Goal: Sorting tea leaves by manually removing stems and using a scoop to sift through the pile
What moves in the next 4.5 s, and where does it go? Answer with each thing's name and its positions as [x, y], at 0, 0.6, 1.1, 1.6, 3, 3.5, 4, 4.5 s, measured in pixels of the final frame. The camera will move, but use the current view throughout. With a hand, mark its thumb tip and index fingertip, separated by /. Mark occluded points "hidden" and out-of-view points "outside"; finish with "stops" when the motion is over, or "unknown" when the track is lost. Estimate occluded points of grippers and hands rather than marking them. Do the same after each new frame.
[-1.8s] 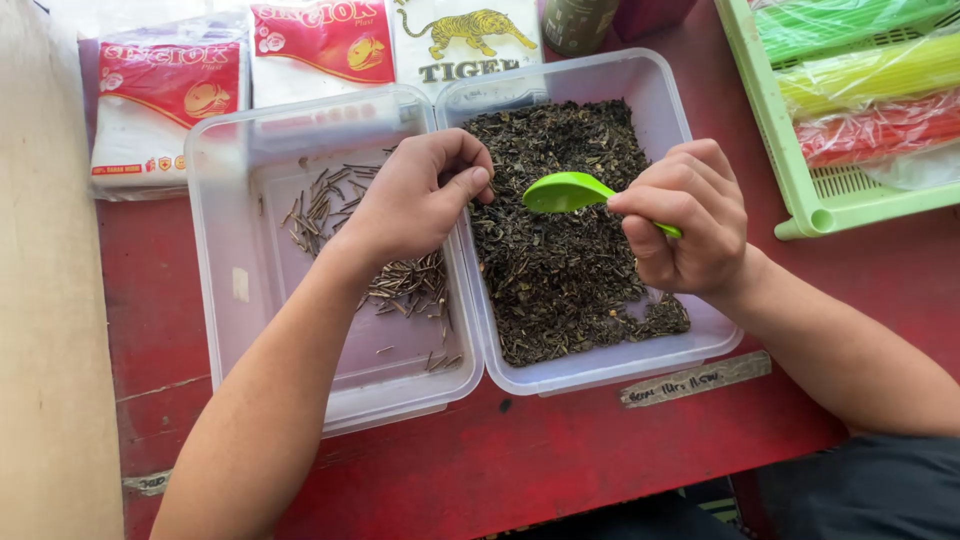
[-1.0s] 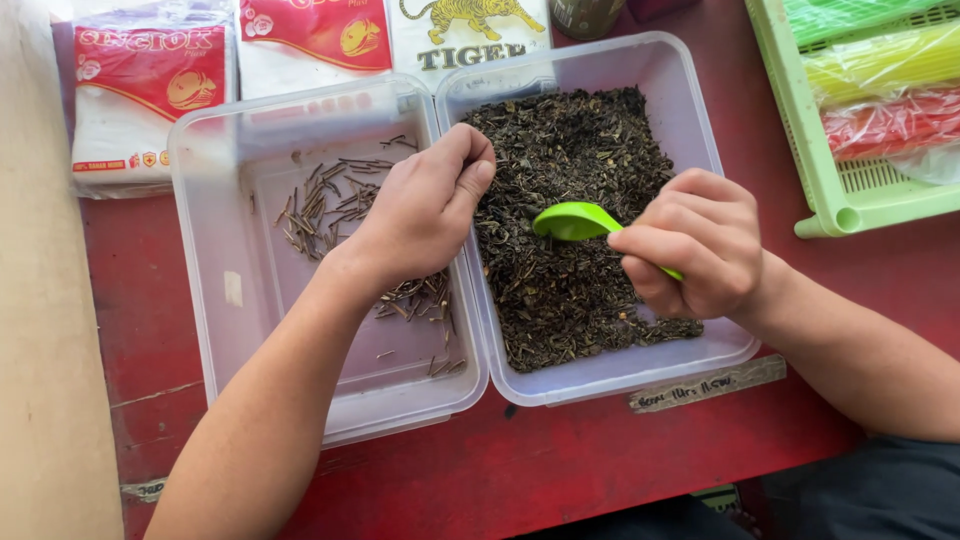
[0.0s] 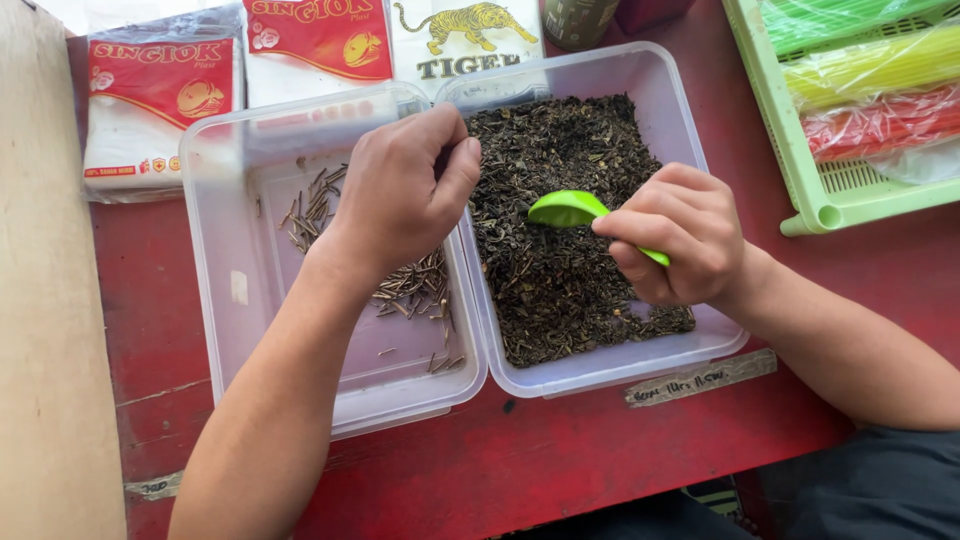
green plastic scoop: [579, 208] [580, 165] [568, 136] [522, 169] [528, 259] [597, 226] [524, 276] [581, 213]
left hand: [478, 141]/[453, 164] [415, 162]/[422, 130] [449, 164]/[436, 146] [451, 167]/[431, 130] [451, 168]/[439, 134] [453, 169]/[445, 136] [452, 170]/[449, 137] [456, 174]/[457, 160]
right hand: [618, 255]/[591, 226] [619, 209]/[603, 187] [609, 170]/[590, 141] [570, 199]/[539, 183] [580, 242]/[555, 244] [651, 217]/[626, 209] [576, 258]/[548, 262] [634, 210]/[610, 203]

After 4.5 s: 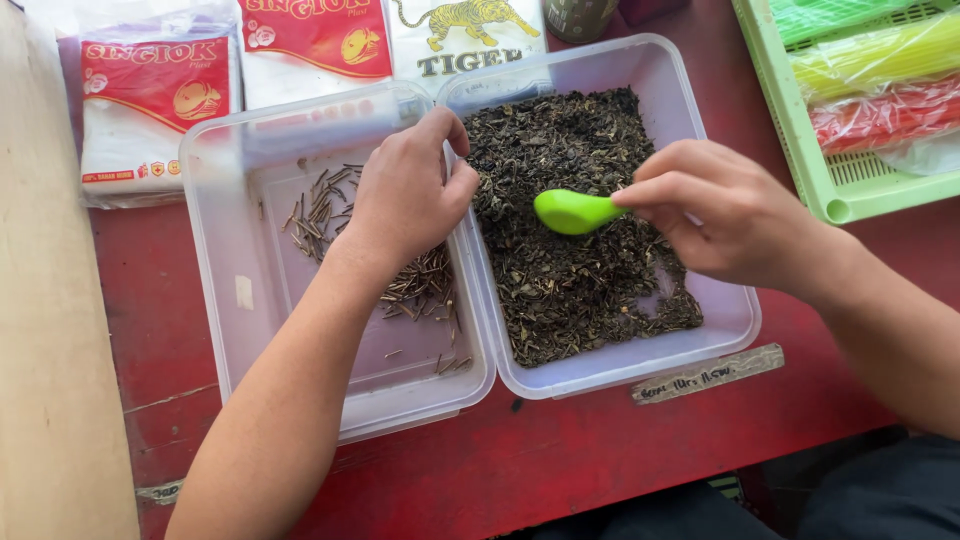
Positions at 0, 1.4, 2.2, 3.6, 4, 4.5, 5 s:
green plastic scoop: [588, 210] [535, 255] [604, 185] [608, 166] [584, 161] [542, 238] [550, 176]
left hand: [459, 171]/[460, 156] [465, 169]/[460, 158] [474, 166]/[468, 162] [534, 203]/[529, 201] [464, 180]/[468, 153] [466, 178]/[443, 144] [462, 177]/[444, 140]
right hand: [642, 207]/[618, 200] [556, 258]/[562, 234] [638, 184]/[643, 168] [643, 173]/[630, 150] [605, 160]/[589, 149] [574, 230]/[549, 229] [575, 167]/[557, 163]

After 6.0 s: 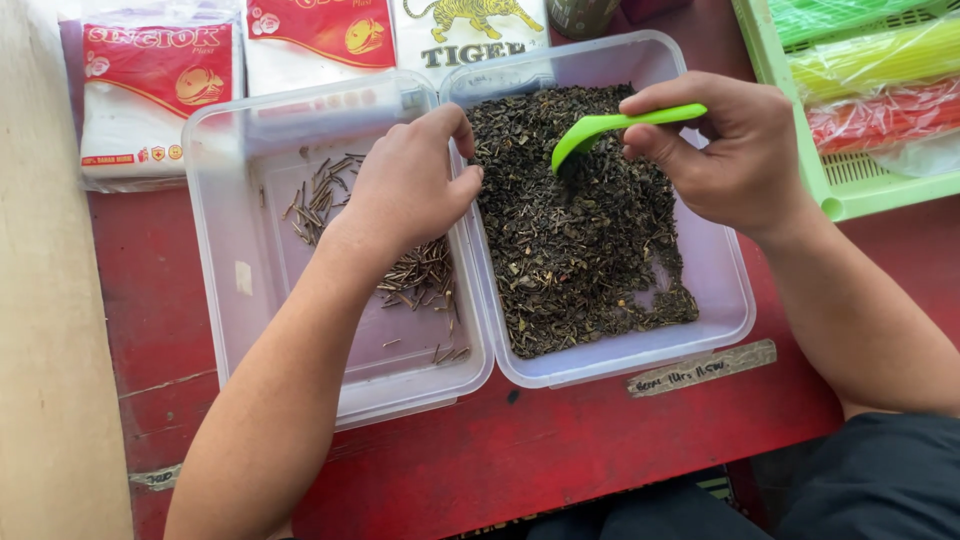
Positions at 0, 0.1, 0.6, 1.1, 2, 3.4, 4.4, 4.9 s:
green plastic scoop: [597, 126] [603, 122] [639, 102] [643, 121] [626, 202] [628, 166] [603, 198] [628, 199]
left hand: [467, 173]/[463, 155] [468, 174]/[465, 157] [463, 175]/[463, 158] [465, 175]/[466, 161] [559, 229]/[574, 227] [531, 196]/[520, 218] [502, 212]/[484, 232] [528, 224]/[513, 221]
right hand: [622, 131]/[628, 107] [631, 120]/[637, 104] [663, 129]/[667, 107] [661, 133]/[667, 131] [647, 166]/[654, 183] [656, 199]/[658, 184] [648, 215]/[630, 202] [655, 169]/[652, 172]

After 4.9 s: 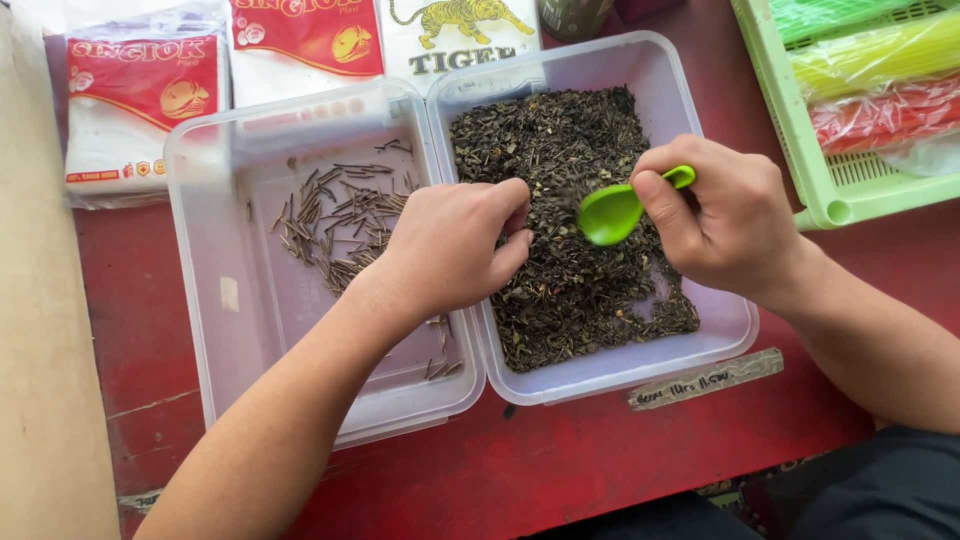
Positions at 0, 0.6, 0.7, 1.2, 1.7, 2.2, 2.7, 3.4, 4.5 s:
green plastic scoop: [619, 207] [641, 161] [656, 133] [632, 119] [613, 138] [593, 162] [589, 169] [584, 185] [607, 152]
left hand: [518, 234]/[502, 231] [518, 230]/[491, 228] [518, 227]/[491, 226] [502, 229]/[490, 227] [501, 229]/[491, 227] [523, 201]/[524, 189] [530, 206]/[517, 206] [532, 207]/[514, 221] [512, 202]/[512, 212]
right hand: [647, 176]/[644, 178] [664, 116]/[662, 129] [695, 91]/[691, 100] [673, 118]/[669, 112] [663, 104]/[650, 114] [637, 120]/[628, 133] [638, 132]/[622, 143] [631, 167]/[614, 169] [647, 183]/[641, 162]

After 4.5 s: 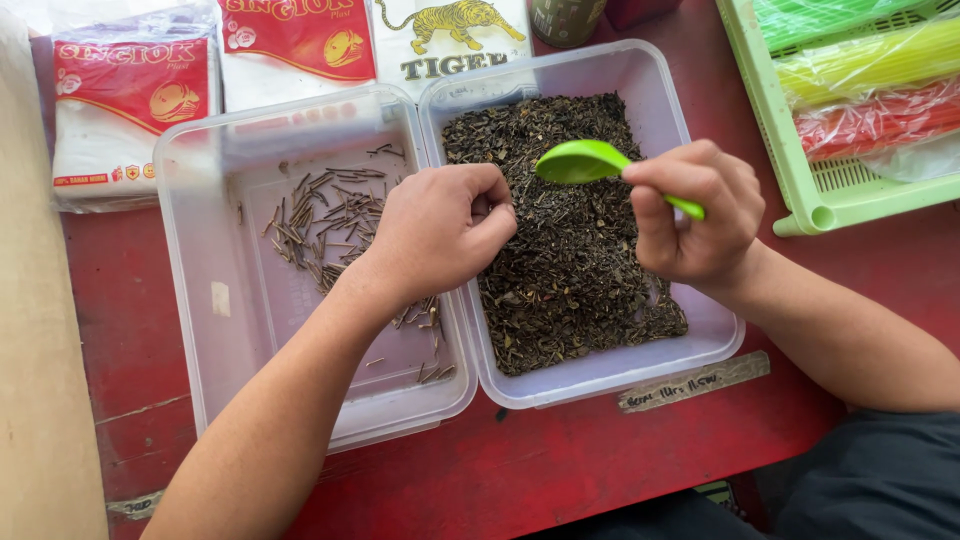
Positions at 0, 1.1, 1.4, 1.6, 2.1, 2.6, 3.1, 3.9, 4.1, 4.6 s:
green plastic scoop: [595, 160] [570, 146] [561, 169] [561, 167] [583, 138] [603, 129] [595, 136] [580, 164] stops
left hand: [503, 208]/[502, 218] [458, 237]/[453, 238] [505, 237]/[500, 232] [510, 240]/[503, 234] [507, 216]/[512, 213] [501, 208]/[513, 203] [500, 215]/[509, 211] [445, 190]/[448, 183] [469, 182]/[485, 160] [487, 183]/[506, 190]
right hand: [634, 191]/[629, 170] [611, 177]/[598, 160] [606, 193]/[590, 176] [601, 190]/[584, 176] [630, 160]/[610, 141] [653, 149]/[634, 131] [628, 188]/[616, 154] [616, 207]/[598, 174] [618, 201]/[608, 178] [612, 204]/[604, 180]

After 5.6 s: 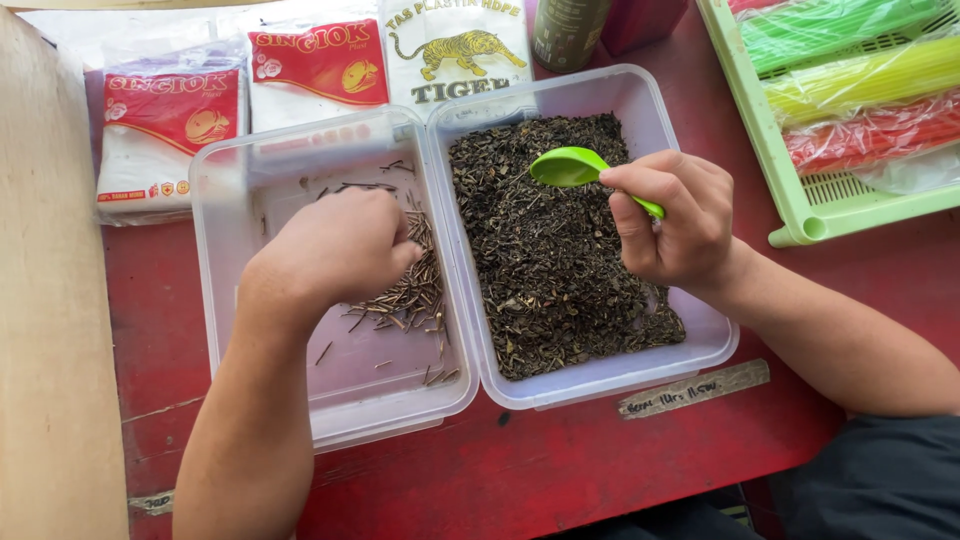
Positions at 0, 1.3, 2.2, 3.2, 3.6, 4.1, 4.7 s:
green plastic scoop: [582, 166] [560, 133] [581, 157] [613, 164] [609, 183] [605, 132] [606, 174]
left hand: [402, 245]/[384, 272] [489, 215]/[487, 212] [492, 219]/[470, 221] stops
right hand: [613, 198]/[604, 175] [606, 161]/[580, 140] [596, 175]/[595, 175] [604, 167]/[622, 181] [638, 184]/[617, 179] [607, 151]/[604, 145] [605, 174]/[623, 181]

